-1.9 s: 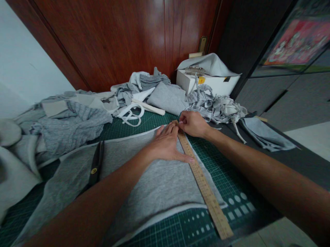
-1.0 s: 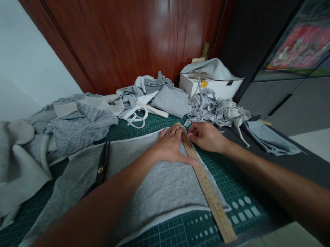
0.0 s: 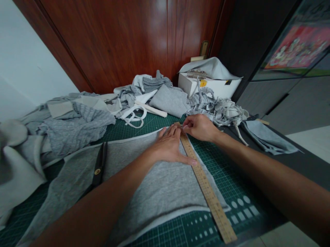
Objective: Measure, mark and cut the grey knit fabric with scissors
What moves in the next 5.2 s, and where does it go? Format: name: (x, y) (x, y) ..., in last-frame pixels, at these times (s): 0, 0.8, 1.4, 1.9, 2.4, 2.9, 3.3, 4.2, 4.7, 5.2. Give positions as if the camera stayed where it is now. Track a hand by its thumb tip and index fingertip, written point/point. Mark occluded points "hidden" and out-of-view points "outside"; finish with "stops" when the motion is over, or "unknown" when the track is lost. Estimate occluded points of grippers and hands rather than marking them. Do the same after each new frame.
pink tailor's chalk: (184, 128) (190, 136) (192, 138) (194, 145) (202, 160) (199, 153) (199, 153) (203, 155) (203, 163) (207, 162)
right hand: (186, 128)/(183, 128) (192, 136)/(190, 137) (194, 138)/(191, 139) (195, 147)/(193, 149) (203, 159)/(203, 164) (200, 154)/(199, 157) (200, 154)/(199, 157) (203, 155)/(201, 157) (204, 165)/(204, 170) (207, 163)/(206, 167)

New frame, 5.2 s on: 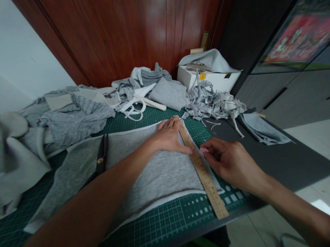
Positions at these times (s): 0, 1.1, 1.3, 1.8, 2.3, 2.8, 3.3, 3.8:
pink tailor's chalk: (203, 151) (205, 162) (213, 178) (226, 192) (212, 158) (214, 154) (205, 154) (201, 153)
right hand: (203, 152)/(202, 155) (205, 163)/(206, 170) (214, 181)/(215, 191) (225, 193)/(228, 206) (209, 158)/(211, 157) (212, 153)/(211, 158) (204, 155)/(205, 159) (201, 154)/(200, 157)

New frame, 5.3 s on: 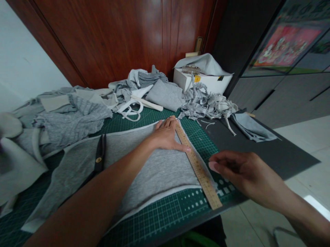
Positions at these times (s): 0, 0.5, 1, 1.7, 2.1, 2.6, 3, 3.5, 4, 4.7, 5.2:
wooden ruler: (194, 162) (194, 162) (193, 161) (194, 163) (194, 164) (194, 164) (195, 162) (194, 161) (194, 162) (201, 150) (160, 140)
pink tailor's chalk: (212, 165) (200, 157) (212, 180) (184, 121) (179, 120) (177, 113) (190, 128) hidden hidden hidden hidden
left hand: (191, 152)/(179, 122) (190, 151)/(180, 121) (190, 151)/(179, 122) (191, 152)/(179, 121) (191, 152)/(178, 121) (191, 152)/(179, 121) (191, 153)/(179, 121) (189, 153)/(180, 123) (179, 143)/(179, 125) (159, 151)/(150, 136) (160, 153)/(150, 132)
right hand: (211, 164)/(210, 169) (199, 156)/(199, 160) (211, 181)/(216, 194) (183, 121)/(184, 122) (180, 121)/(179, 122) (178, 111)/(176, 111) (187, 128)/(188, 125) (192, 142)/(195, 148) (183, 148)/(191, 150) (188, 138)/(193, 143) (170, 143)/(165, 142)

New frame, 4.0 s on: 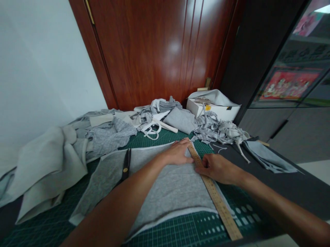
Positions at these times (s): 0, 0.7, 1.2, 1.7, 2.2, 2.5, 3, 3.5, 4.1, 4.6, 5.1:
wooden ruler: (209, 184) (216, 172) (178, 157) (191, 155) (187, 159) (178, 158) (181, 158) (181, 158) (179, 158) (176, 155) (176, 152)
left hand: (194, 162)/(194, 146) (175, 168)/(168, 153) (176, 170)/(168, 150) (160, 164)/(165, 152) (149, 156)/(161, 147) (156, 155)/(163, 148) (164, 157)/(165, 148) (164, 157)/(165, 148) (169, 165)/(175, 163) (162, 161)/(167, 156) (176, 168)/(170, 154)
right hand: (198, 168)/(206, 171) (203, 158)/(207, 164) (186, 162)/(182, 160) (195, 158)/(193, 159) (197, 161)/(195, 161) (181, 159)/(179, 160) (184, 145)/(180, 143) (186, 143)/(180, 144) (184, 143)/(179, 142) (181, 146)/(178, 144) (180, 146)/(178, 144)

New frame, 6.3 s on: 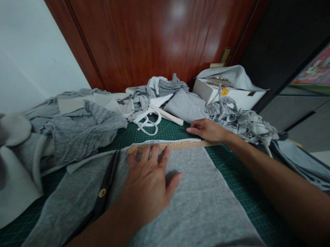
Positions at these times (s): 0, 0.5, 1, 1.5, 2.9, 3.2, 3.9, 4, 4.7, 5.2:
left hand: (180, 173)/(170, 149) (179, 172)/(170, 150) (178, 172)/(170, 150) (177, 174)/(170, 151) (160, 160)/(163, 157) (180, 181)/(173, 160) (184, 182)/(174, 159) (183, 181)/(174, 158) (182, 179)/(173, 156) (179, 177)/(173, 155)
right hand: (186, 131)/(191, 134) (185, 140)/(190, 139) (185, 135)/(191, 135) stops

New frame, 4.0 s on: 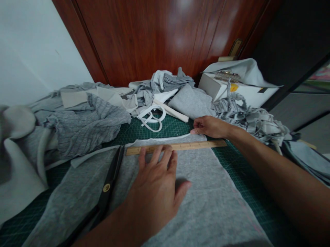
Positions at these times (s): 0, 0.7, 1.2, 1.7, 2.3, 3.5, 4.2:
left hand: (189, 180)/(179, 156) (187, 177)/(178, 154) (184, 175)/(178, 153) (182, 176)/(179, 153) (181, 176)/(179, 153) (177, 174)/(176, 152) (179, 174)/(176, 152)

